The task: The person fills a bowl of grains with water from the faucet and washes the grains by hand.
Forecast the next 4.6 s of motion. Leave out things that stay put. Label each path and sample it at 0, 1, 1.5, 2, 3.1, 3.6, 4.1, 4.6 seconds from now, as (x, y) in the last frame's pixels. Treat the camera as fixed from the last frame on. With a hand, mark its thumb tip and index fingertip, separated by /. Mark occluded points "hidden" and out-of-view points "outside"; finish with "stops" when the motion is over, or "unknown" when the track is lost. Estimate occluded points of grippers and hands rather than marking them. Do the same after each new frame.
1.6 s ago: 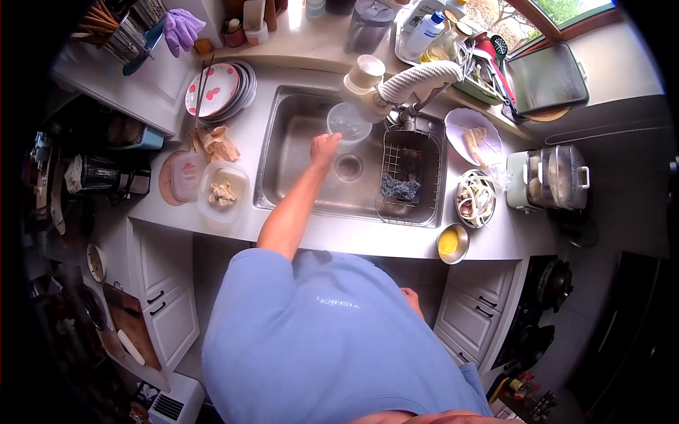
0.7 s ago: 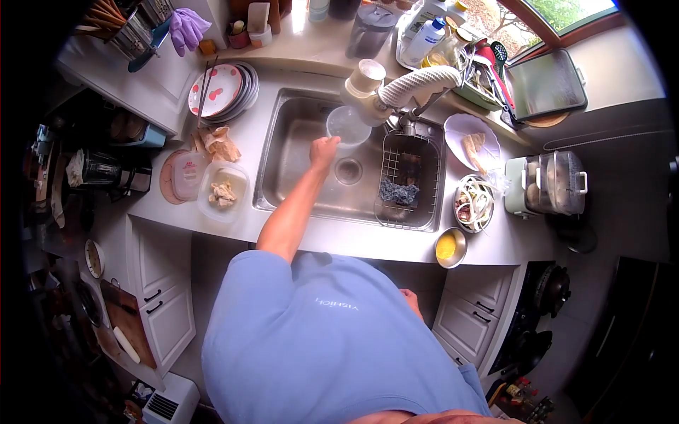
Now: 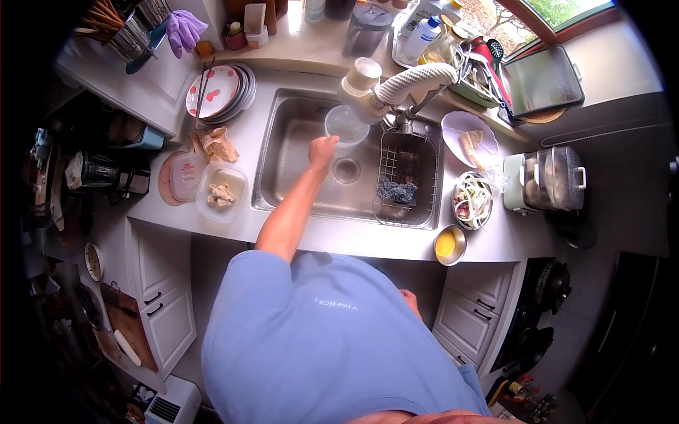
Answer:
right hand: (397, 291)/(395, 292) (397, 289)/(395, 290) (401, 244)/(398, 247) (394, 187)/(392, 185) (381, 158)/(401, 129) stops

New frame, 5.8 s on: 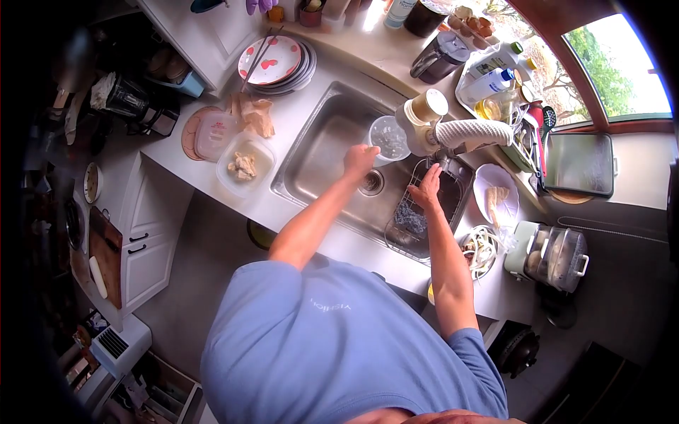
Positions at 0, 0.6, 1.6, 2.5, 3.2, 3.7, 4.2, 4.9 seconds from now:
clear plastic measuring jug with green handle: (389, 139) (390, 139) (383, 134) (369, 101) (389, 36) stops
steel bowl of yellow grains: (431, 293) (431, 293) (431, 293) (431, 293) (431, 293) (436, 289) (418, 274) (342, 193)
left hand: (378, 149)/(369, 162) (379, 150)/(370, 161) (371, 145)/(364, 156) (353, 106)/(346, 115) (376, 34)/(370, 40) (385, 28)/(375, 37) (367, 143)/(364, 141) (329, 198)/(323, 200)
right hand: (408, 187)/(438, 164) (406, 187)/(438, 164) (409, 171)/(441, 155) (415, 263)/(427, 250) (431, 310)/(437, 312) (437, 301)/(433, 300) (426, 289)/(426, 287) (427, 173)/(416, 170)

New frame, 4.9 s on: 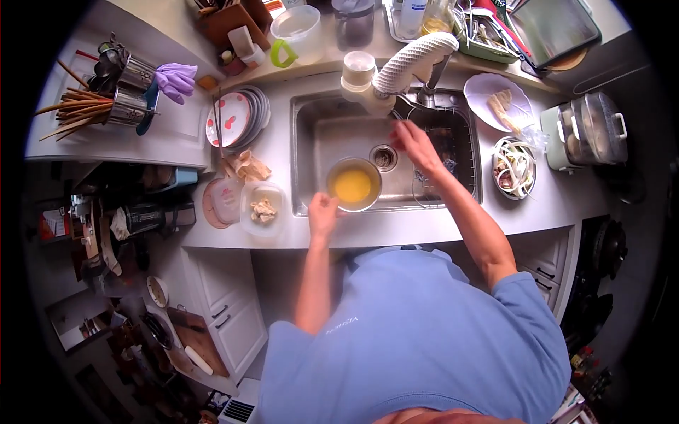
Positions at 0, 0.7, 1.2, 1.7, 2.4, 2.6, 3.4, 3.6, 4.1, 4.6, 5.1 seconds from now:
steel bowl of yellow grains: (353, 184) (352, 183) (343, 172) (342, 167) (365, 148) (370, 144) (377, 144) (376, 145) (379, 143) (379, 144) (378, 159)
metal faucet lever: (398, 116) (403, 109) (405, 105) hidden hidden hidden (416, 120) (418, 119) (417, 120) (419, 117) (414, 121)
left hand: (337, 197)/(333, 201) (339, 198)/(335, 203) (330, 188)/(326, 193) (328, 183)/(325, 188) (349, 162)/(344, 167) (353, 158)/(348, 162) (359, 158)/(355, 162) (360, 157)/(356, 161) (363, 154)/(359, 159) (362, 157)/(359, 160) (363, 171)/(358, 175)
right hand: (399, 125)/(393, 128) (408, 110)/(411, 104) (414, 108)/(414, 107) (380, 81)/(382, 68) (395, 99)/(393, 87) (396, 99)/(393, 85) (446, 88)/(445, 81) (423, 118)/(425, 121) (414, 113)/(417, 116) (412, 103)/(416, 104) (395, 152)/(384, 142)

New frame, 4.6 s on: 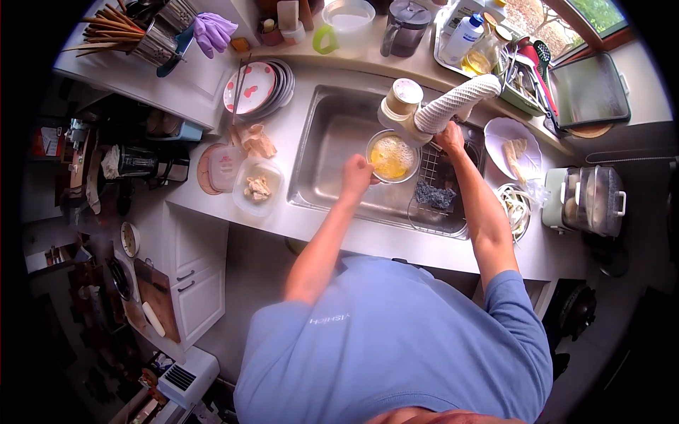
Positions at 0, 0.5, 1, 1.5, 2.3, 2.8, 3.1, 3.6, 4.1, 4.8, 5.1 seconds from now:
steel bowl of yellow grains: (393, 157) (387, 171) (391, 176) (389, 177) (390, 182) stops
left hand: (373, 165)/(369, 167) (369, 179)/(364, 181) (372, 183)/(366, 186) (371, 183)/(366, 187) (373, 188)/(367, 191) stops
right hand: (434, 126)/(437, 129) (406, 170)/(399, 157) (398, 188)/(392, 182) (391, 197)/(387, 191) (391, 192)/(390, 187) (380, 194)/(374, 185) (399, 190)/(392, 183) (393, 194)/(388, 186) (396, 191)/(391, 187) (387, 191)/(385, 188) (382, 192)/(375, 186)

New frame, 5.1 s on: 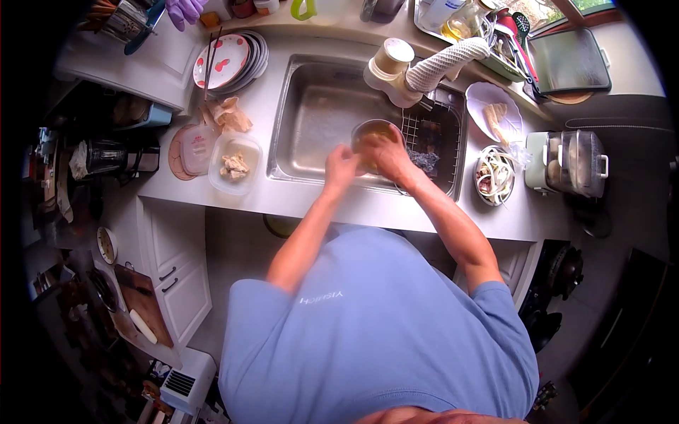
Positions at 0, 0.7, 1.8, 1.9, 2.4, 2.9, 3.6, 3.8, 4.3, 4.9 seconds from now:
right hand: (370, 156)/(362, 150) (381, 164)/(373, 161) (383, 164)/(372, 160) (380, 173)/(366, 169) (383, 172)/(374, 168) (377, 164)/(369, 159) (386, 169)/(377, 162) (385, 174)/(377, 169) (401, 172)/(392, 170) (387, 173)/(377, 167)

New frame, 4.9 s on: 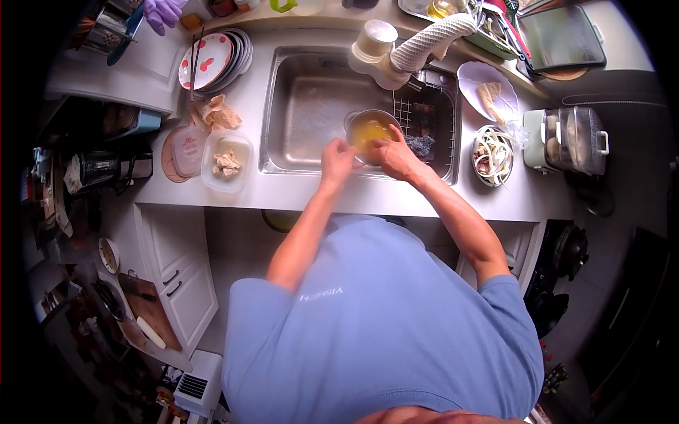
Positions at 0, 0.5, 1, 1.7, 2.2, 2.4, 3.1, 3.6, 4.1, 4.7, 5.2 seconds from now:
steel bowl of yellow grains: (373, 137) (373, 137) (373, 136) (362, 131) (351, 120) (352, 118) (358, 112) (364, 111) (364, 109) (365, 106) (363, 103)
left hand: (354, 146)/(350, 150) (354, 147)/(349, 152) (353, 146)/(348, 151) (343, 140)/(338, 143) (331, 127)/(326, 130) (331, 122)/(326, 127) (337, 117)/(332, 119) (345, 114)/(340, 116) (346, 111)/(341, 111) (348, 106)/(343, 105) (347, 105)/(342, 105)
right hand: (380, 158)/(370, 153) (380, 146)/(372, 141) (382, 152)/(371, 148) (407, 142)/(403, 136) (397, 196)/(400, 180) stops

